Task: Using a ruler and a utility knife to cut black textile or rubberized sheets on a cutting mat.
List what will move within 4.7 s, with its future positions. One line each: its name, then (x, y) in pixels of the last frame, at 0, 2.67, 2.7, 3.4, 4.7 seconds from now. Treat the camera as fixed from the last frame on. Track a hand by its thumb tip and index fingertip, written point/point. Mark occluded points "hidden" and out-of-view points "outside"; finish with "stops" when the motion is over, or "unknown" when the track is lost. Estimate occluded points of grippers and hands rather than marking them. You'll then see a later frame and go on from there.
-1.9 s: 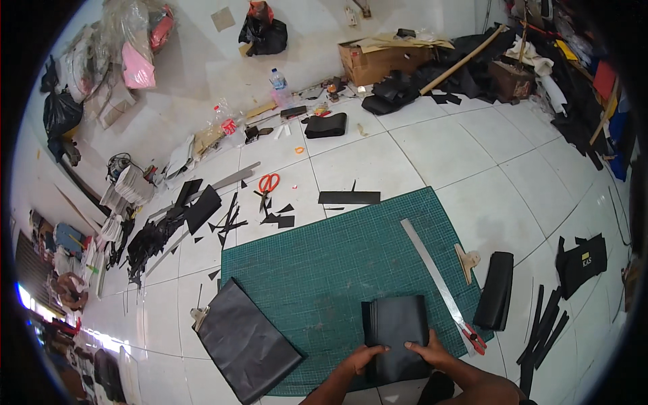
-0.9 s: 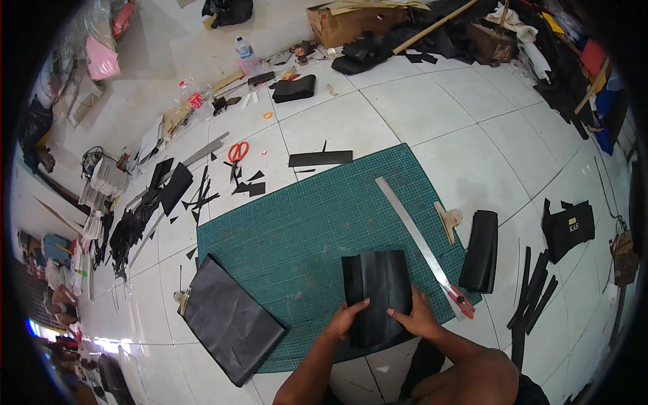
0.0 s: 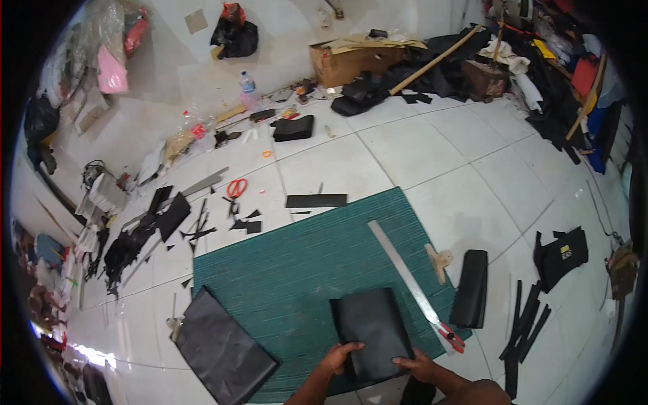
large folded stack of black sheets: (373, 333) (370, 331) (369, 332) (382, 328) (398, 236)
left hand: (361, 343)/(361, 338) (365, 338)/(356, 328) (364, 338)/(356, 329) (377, 334)/(380, 333) (309, 242)/(290, 239)
right hand: (396, 355)/(394, 353) (407, 350)/(414, 338) (405, 351)/(413, 340) (419, 344)/(408, 341) (438, 253)/(442, 240)

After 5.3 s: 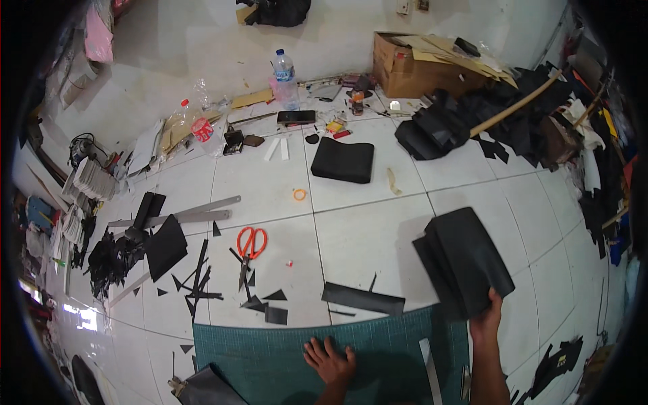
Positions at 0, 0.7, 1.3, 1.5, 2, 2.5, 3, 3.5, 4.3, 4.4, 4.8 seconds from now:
large folded stack of black sheets: (465, 262) (450, 193) (450, 193) (450, 193) (450, 193) (450, 193) (450, 193) (450, 193) hidden hidden hidden
smaller folded stack of black sheets: (342, 161) (342, 161) (342, 161) (345, 162) (342, 192) (307, 274) (287, 370) (294, 361) hidden hidden hidden
bunch of small black offcuts: (126, 249) (126, 249) (126, 249) (126, 249) (126, 249) (126, 249) (126, 249) (126, 249) (126, 249) (125, 257) (125, 279)
left hand: (347, 348)/(325, 340) (355, 360)/(330, 350) (317, 262)/(302, 256) (323, 163)/(306, 163) (344, 211)/(340, 207) (291, 299)/(302, 299) (275, 381)/(267, 378) (215, 366)/(201, 363) (169, 316)/(157, 326) (170, 318)/(159, 328) (174, 318)/(164, 329)
right hand: (494, 288)/(488, 276) (420, 232)/(436, 230) (366, 224)/(381, 210) (364, 227)/(380, 213) (370, 232)/(381, 218) (373, 223)/(386, 208) (368, 216)/(382, 201) (380, 212)/(395, 199) (143, 269)/(140, 253) (132, 268)/(130, 247) (126, 290)/(123, 287)

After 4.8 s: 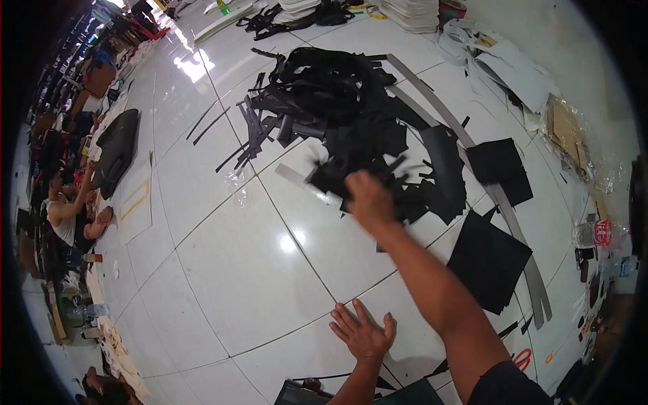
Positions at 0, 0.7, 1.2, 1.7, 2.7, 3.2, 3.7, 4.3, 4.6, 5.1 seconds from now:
bunch of small black offcuts: (362, 172) (308, 290) stops
tangle of long black strips: (319, 86) (319, 86) (294, 116) (245, 197) (246, 202) stops
large irregular black offcut: (443, 172) (443, 172) (443, 172) (443, 172) (398, 168) (382, 162) (369, 162) stops
left hand: (387, 316)/(352, 303) (392, 318)/(358, 305) (395, 319)/(363, 307) (398, 320)/(368, 308) (387, 317)/(354, 303) (386, 314)/(353, 298) (384, 312)/(351, 297) (389, 303)/(353, 290) (392, 293)/(358, 271) outside/(313, 404)
right hand: (350, 192)/(350, 185) (341, 142)/(369, 110) (302, 133)/(322, 92) (266, 180)/(260, 177) (390, 198)/(397, 181) (375, 206)/(396, 185) (356, 274)/(378, 245) (402, 368)/(403, 361) outside outside

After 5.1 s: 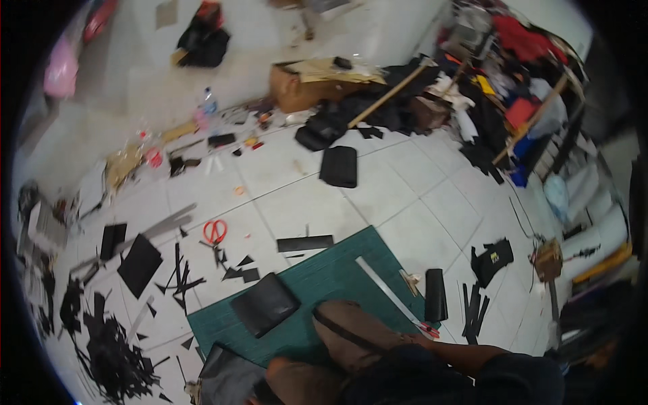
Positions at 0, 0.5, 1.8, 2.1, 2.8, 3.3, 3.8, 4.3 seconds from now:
curled bundle of black sheets: (435, 295) (435, 295) (435, 297) (459, 253) (356, 308) (345, 313) (339, 318) (342, 318)
left hand: (250, 395)/(249, 399) outside (257, 381)/(258, 394) (312, 338)/(310, 336) (343, 313)/(356, 302) (337, 317)/(334, 314) (324, 324)/(324, 317) (330, 323)/(329, 318)
right hand: (399, 335)/(397, 339) (405, 325)/(401, 332) (426, 305)/(429, 305) (456, 269)/(456, 262) (371, 322)/(363, 299) (356, 315)/(349, 304) (355, 313)/(346, 304) (353, 322)/(344, 308)

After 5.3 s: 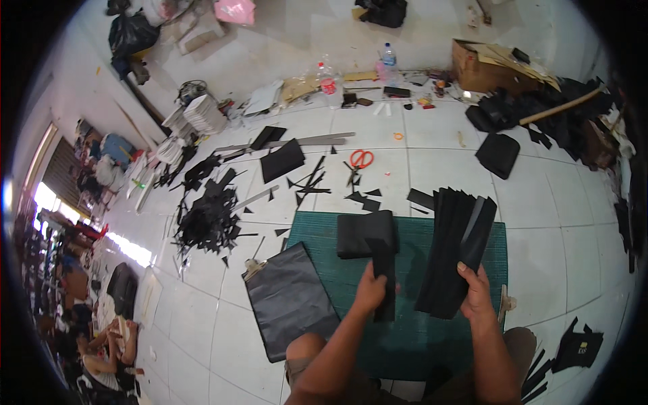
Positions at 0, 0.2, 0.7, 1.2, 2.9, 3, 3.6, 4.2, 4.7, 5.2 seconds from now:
curled bundle of black sheets: (455, 253) (433, 253) (392, 274) (395, 275) (396, 257) (395, 256) (362, 258) (348, 251) (395, 270) (380, 272)
short black rectangular strip: (383, 280) (290, 227) (263, 199) stops
black rectangular sheet: hidden hidden hidden hidden hidden hidden (433, 238) (440, 273) (443, 254) (443, 254)
left hand: (372, 274)/(371, 259) (281, 221)/(282, 224) (381, 280)/(400, 275) (391, 277)/(414, 263) (366, 263)/(381, 251) (366, 263)/(381, 252) (354, 257)/(367, 247) (333, 255)/(353, 242) (388, 278)/(406, 261) (379, 272)/(401, 261)
right hand: (453, 264)/(450, 248) (436, 268)/(433, 249) (403, 287)/(409, 266) (400, 294)/(435, 256) (441, 274)/(437, 259) (445, 272)/(438, 258) (460, 265)/(456, 251) (460, 303)/(477, 296) (409, 302)/(433, 264) (453, 249)/(466, 227)

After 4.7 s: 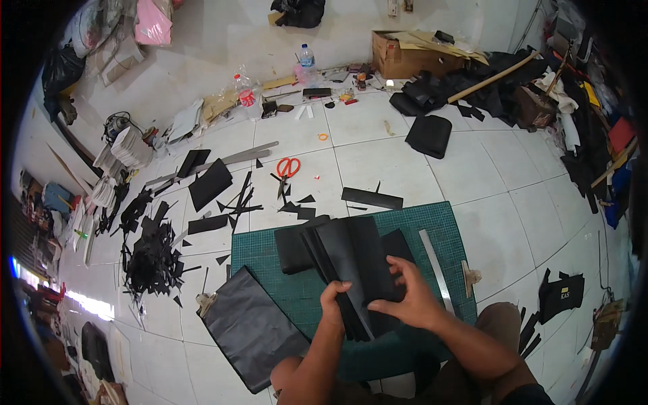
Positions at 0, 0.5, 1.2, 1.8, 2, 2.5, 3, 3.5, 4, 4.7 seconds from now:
curled bundle of black sheets: (351, 273) (336, 278) (330, 268) (318, 276) (311, 276) (314, 276) (358, 290) (342, 281) (350, 283) (319, 272)
long black strip: hidden (379, 229) (364, 233) stops
black rectangular sheet: hidden hidden (359, 250) (400, 246) (410, 253) (397, 270) (403, 266) (403, 266) (403, 266) (387, 273)
wide black strip: hidden hidden hidden hidden hidden hidden (370, 275) (384, 189) (363, 199) (363, 199)
left hand: (345, 284)/(362, 262) (335, 279)/(356, 263) (331, 277)/(341, 261) (327, 281)/(334, 253) (314, 280)/(321, 249) (317, 280)/(325, 252) (356, 299)/(371, 290) (348, 279)/(358, 279) (330, 284)/(341, 282) (309, 284)/(317, 279)
right hand: (373, 303)/(390, 260) (408, 241)/(417, 216) (374, 287)/(378, 263) (414, 246)/(413, 237) (428, 248)/(427, 241) (421, 266)/(428, 257) (368, 290)/(379, 267) (416, 229)/(426, 218) (389, 282)/(383, 286) (397, 280)/(415, 274)

